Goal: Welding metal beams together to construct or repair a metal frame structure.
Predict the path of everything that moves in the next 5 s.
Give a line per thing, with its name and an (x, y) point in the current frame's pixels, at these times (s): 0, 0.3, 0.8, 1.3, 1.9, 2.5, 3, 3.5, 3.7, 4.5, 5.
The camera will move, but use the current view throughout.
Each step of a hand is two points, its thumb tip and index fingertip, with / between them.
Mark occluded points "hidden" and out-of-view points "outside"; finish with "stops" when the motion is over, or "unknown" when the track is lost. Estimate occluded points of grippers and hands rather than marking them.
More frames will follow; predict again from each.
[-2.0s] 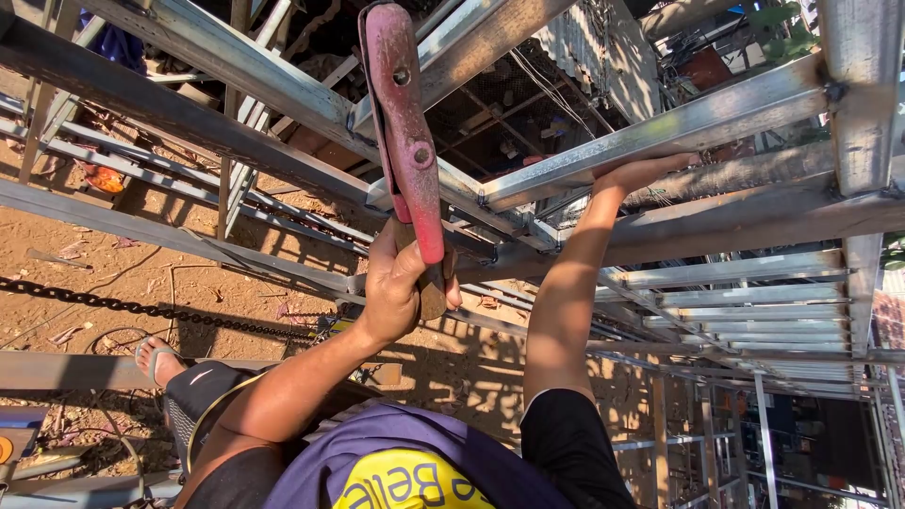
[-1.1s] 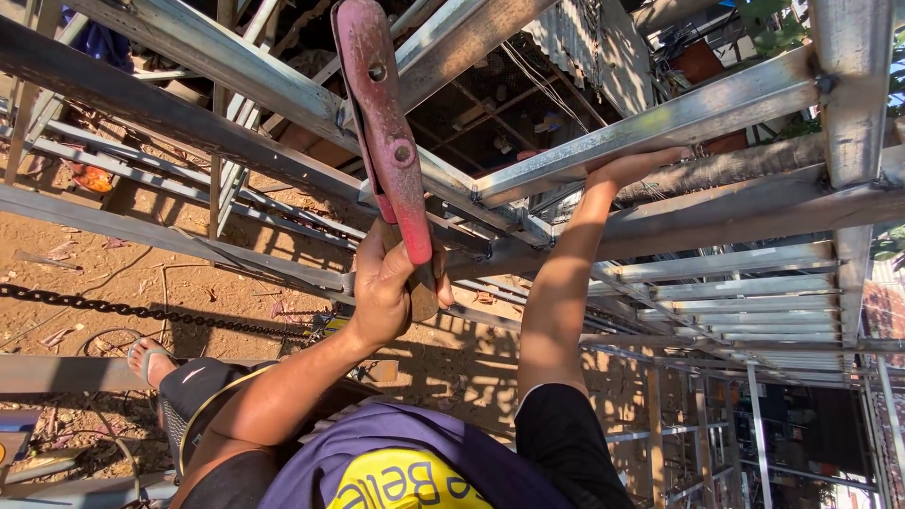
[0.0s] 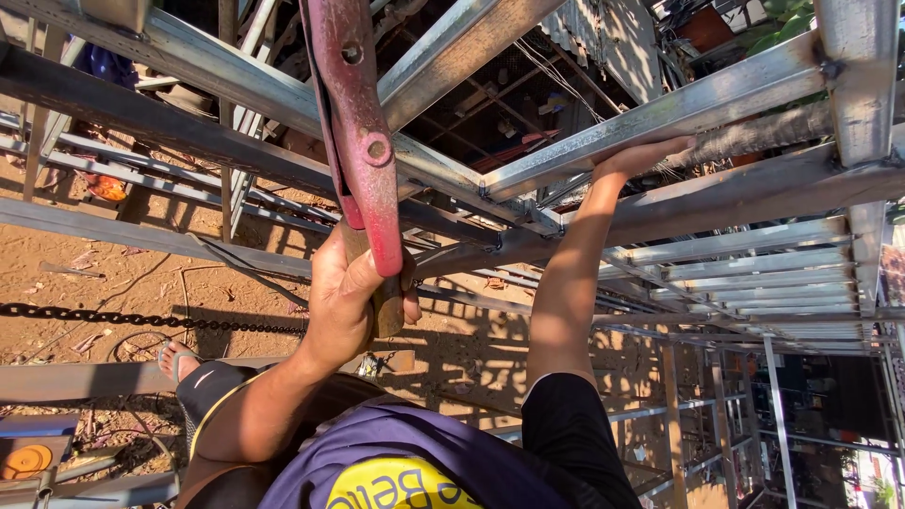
red welding electrode holder: (363, 146) (335, 134) (323, 117) (341, 115) (314, 115) (347, 117) (323, 113) (349, 118) (357, 120) (338, 117) (353, 117)
left hand: (387, 252)/(396, 249) (359, 242)/(373, 240) (336, 233)/(351, 228) (348, 225)/(363, 225) (334, 223)/(348, 220) (357, 226)/(369, 231) (347, 220)/(362, 228) (358, 228)/(370, 229) (364, 224)/(374, 225) (357, 224)/(368, 226) (366, 222)/(380, 225)

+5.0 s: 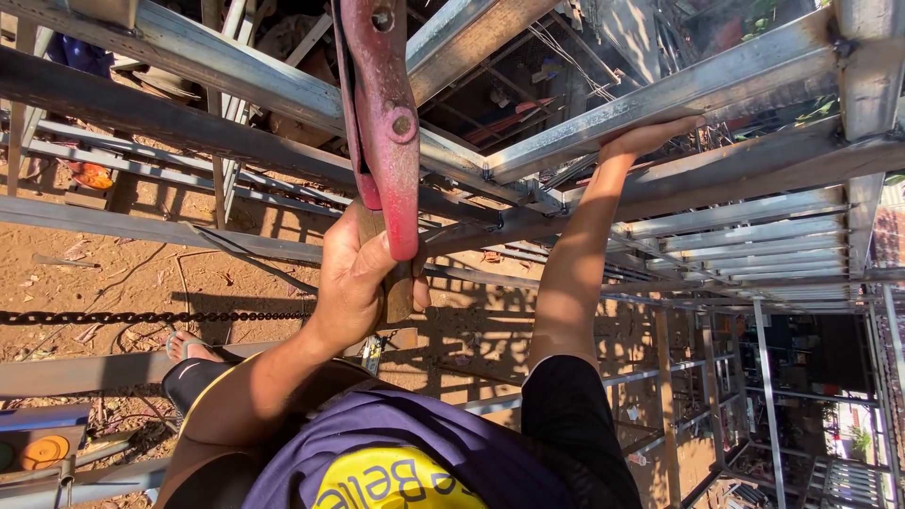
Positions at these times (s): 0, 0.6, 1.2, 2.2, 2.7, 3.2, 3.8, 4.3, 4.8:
red welding electrode holder: (386, 129) (357, 124) (393, 134) (394, 134) (388, 133) (368, 127) (404, 134) (374, 126) (404, 133)
left hand: (404, 233)/(413, 232) (384, 231)/(397, 226) (408, 234)/(418, 233) (404, 238)/(416, 236) (404, 237)/(415, 234) (394, 230)/(394, 222) (412, 236)/(423, 234) (394, 232)/(406, 228) (415, 236)/(424, 236)

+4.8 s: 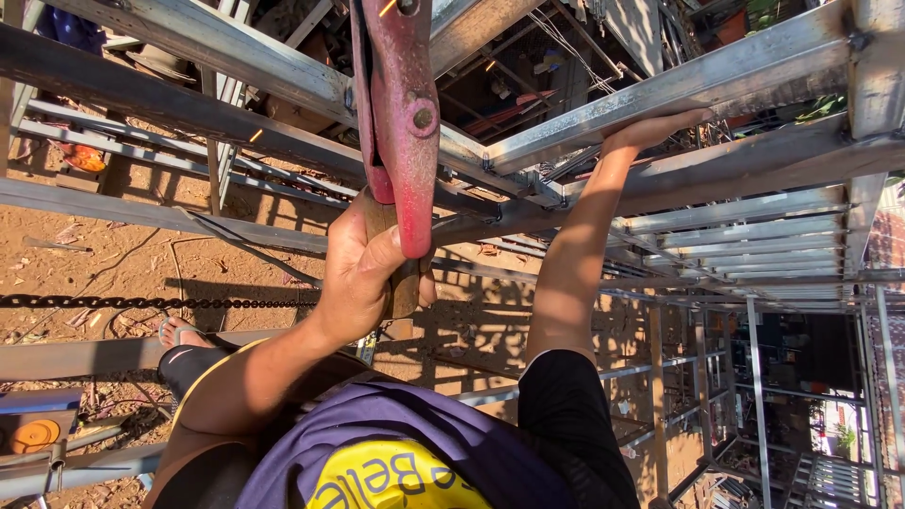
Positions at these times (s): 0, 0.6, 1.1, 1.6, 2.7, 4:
red welding electrode holder: (404, 120) (400, 115) (379, 111) (409, 113) (375, 106) (415, 115)

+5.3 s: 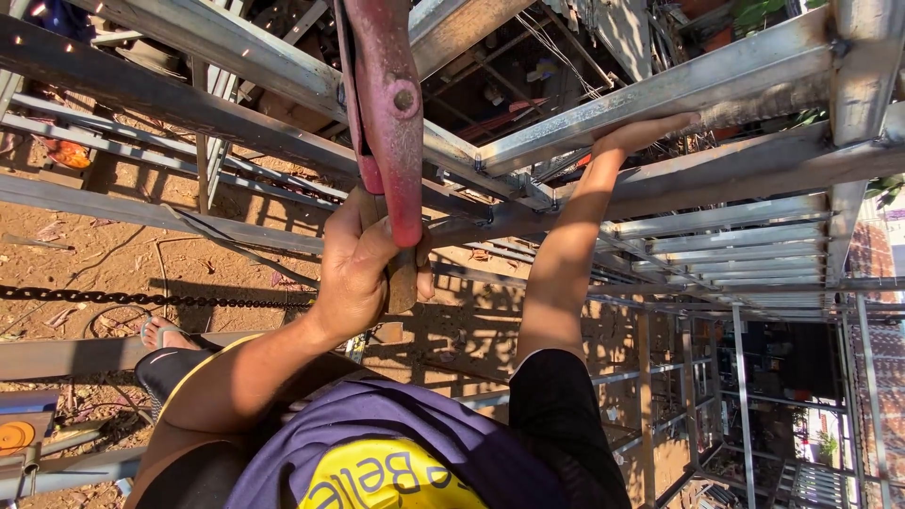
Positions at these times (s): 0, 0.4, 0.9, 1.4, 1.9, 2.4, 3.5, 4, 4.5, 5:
red welding electrode holder: (389, 106) (412, 111) (396, 108) (386, 105) (416, 113) (390, 105) (420, 112) (386, 100) (403, 111) (421, 113)

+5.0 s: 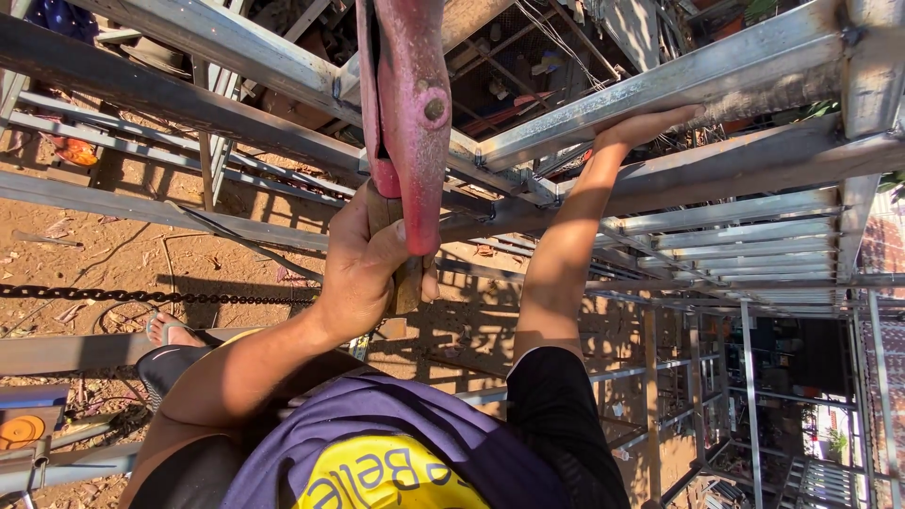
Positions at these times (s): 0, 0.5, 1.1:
red welding electrode holder: (414, 113) (380, 100) (397, 113)
left hand: (420, 222)/(428, 225) (403, 211)/(414, 217) (412, 224)/(422, 222)

